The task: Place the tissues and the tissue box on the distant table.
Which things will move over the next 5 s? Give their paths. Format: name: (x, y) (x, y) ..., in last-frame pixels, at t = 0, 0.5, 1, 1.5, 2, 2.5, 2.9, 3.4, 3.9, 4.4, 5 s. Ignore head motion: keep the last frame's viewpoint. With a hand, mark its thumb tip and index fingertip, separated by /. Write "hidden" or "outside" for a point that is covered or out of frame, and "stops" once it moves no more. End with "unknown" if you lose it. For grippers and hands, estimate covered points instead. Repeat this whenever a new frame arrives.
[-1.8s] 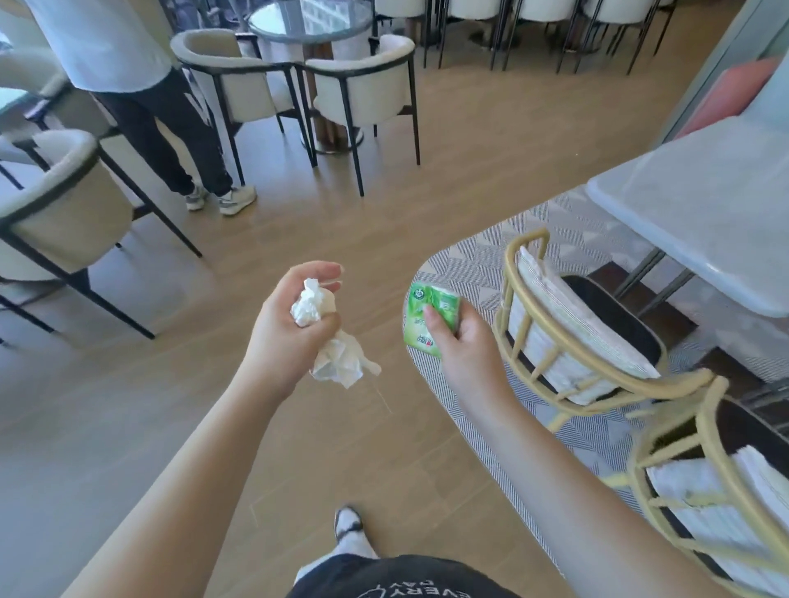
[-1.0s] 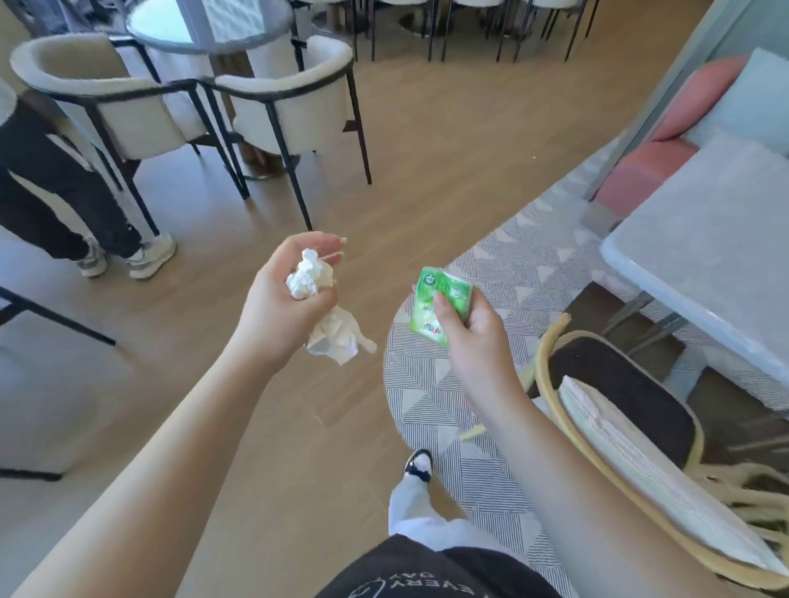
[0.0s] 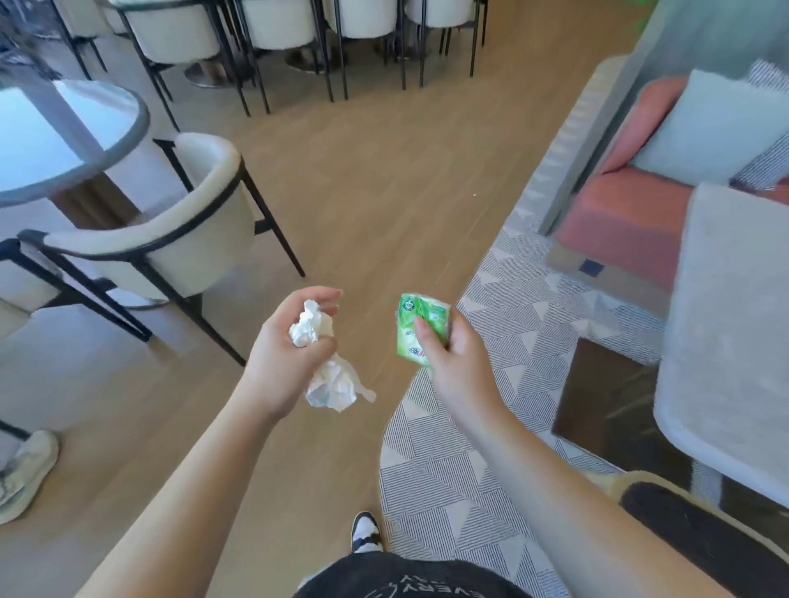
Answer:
crumpled white tissues: (324, 360) (385, 208) (438, 103) (421, 36) (440, 5) outside outside outside outside outside outside
green tissue pack: (423, 328) (470, 200) (510, 86) (483, 29) (495, 8) outside outside outside outside outside outside
left hand: (326, 343)/(337, 296) (389, 198)/(402, 160) (439, 94)/(450, 62) (424, 28)/(432, 6) outside outside outside outside outside outside outside
right hand: (417, 319)/(413, 316) (467, 192)/(465, 191) (507, 82)/(507, 79) (480, 27)/(479, 20) (492, 7)/(492, 0) outside outside outside outside outside outside

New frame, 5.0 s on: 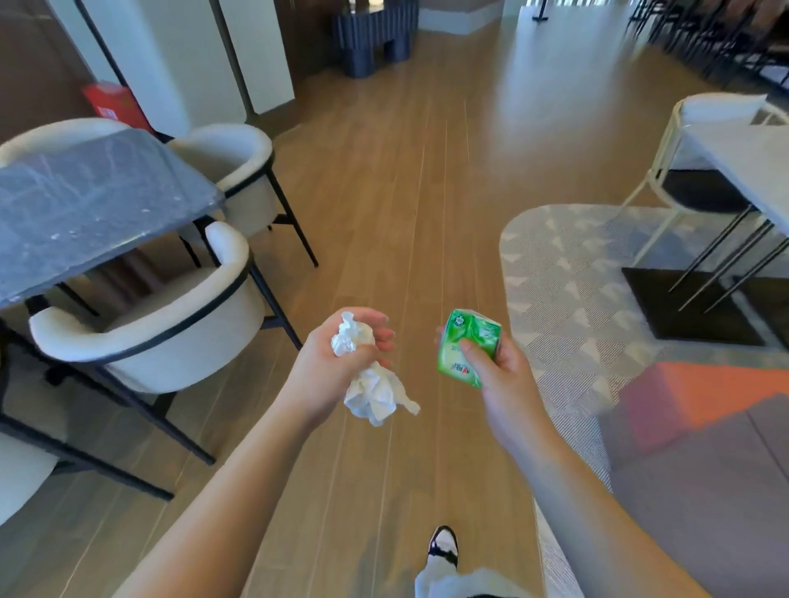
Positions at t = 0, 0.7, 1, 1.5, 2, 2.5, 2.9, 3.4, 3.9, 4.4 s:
crumpled white tissues: (367, 371) (381, 188) (374, 134) (402, 92) (391, 63) (383, 36) (392, 26) (392, 13) outside outside
green tissue pack: (469, 346) (436, 177) (428, 120) (441, 89) (424, 63) (411, 41) (414, 27) (412, 9) outside outside
left hand: (373, 352)/(384, 323) (385, 178)/(392, 164) (378, 125)/(383, 115) (406, 86)/(410, 79) (394, 59)/(396, 52) (386, 30)/(389, 29) (394, 23)/(397, 19) (394, 10)/(396, 6) outside outside
right hand: (457, 343)/(454, 322) (430, 175)/(426, 166) (424, 119)/(421, 109) (437, 86)/(435, 84) (422, 60)/(419, 58) (408, 39)/(407, 37) (412, 24)/(411, 24) (410, 10)/(408, 4) outside outside

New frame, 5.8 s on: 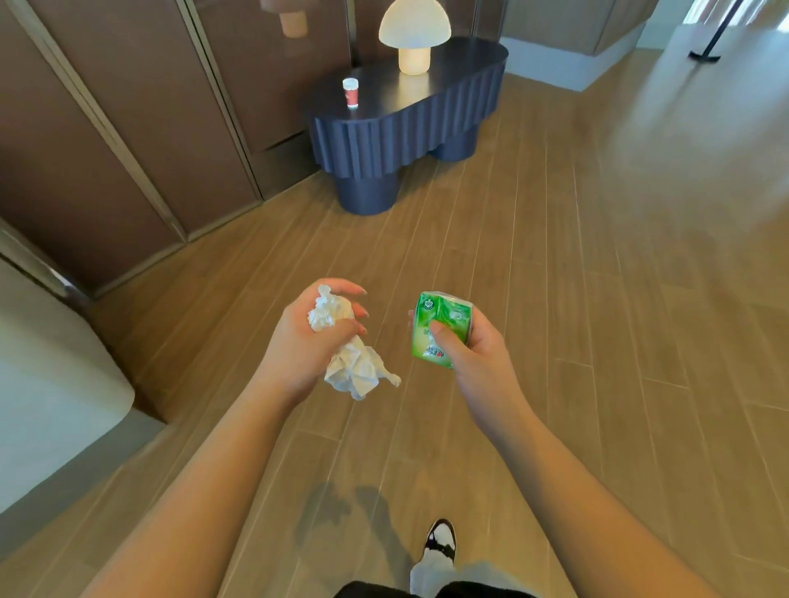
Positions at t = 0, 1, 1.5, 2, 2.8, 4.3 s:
crumpled white tissues: (345, 345) (343, 110) (373, 77) (378, 53) (384, 23) (376, 70)
green tissue pack: (441, 329) (388, 105) (411, 71) (408, 56) (409, 24) (386, 68)
left hand: (353, 325)/(365, 295) (349, 100)/(354, 90) (379, 71)/(381, 59) (383, 48)/(383, 35) (387, 23)/(389, 9) (376, 69)/(373, 67)
right hand: (433, 324)/(427, 305) (383, 102)/(381, 97) (407, 69)/(406, 62) (404, 52)/(404, 50) (406, 23)/(406, 18) (385, 68)/(383, 65)

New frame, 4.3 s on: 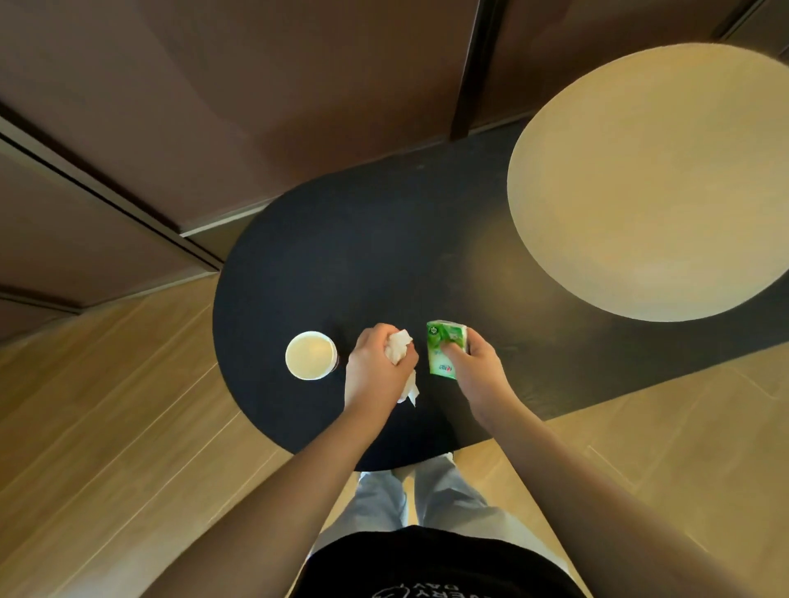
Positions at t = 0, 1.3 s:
crumpled white tissues: (401, 360) (361, 350)
green tissue pack: (446, 349) (430, 342)
left hand: (409, 347)/(400, 340) (415, 368)/(401, 321)
right hand: (444, 340)/(444, 330) (430, 357)/(441, 325)

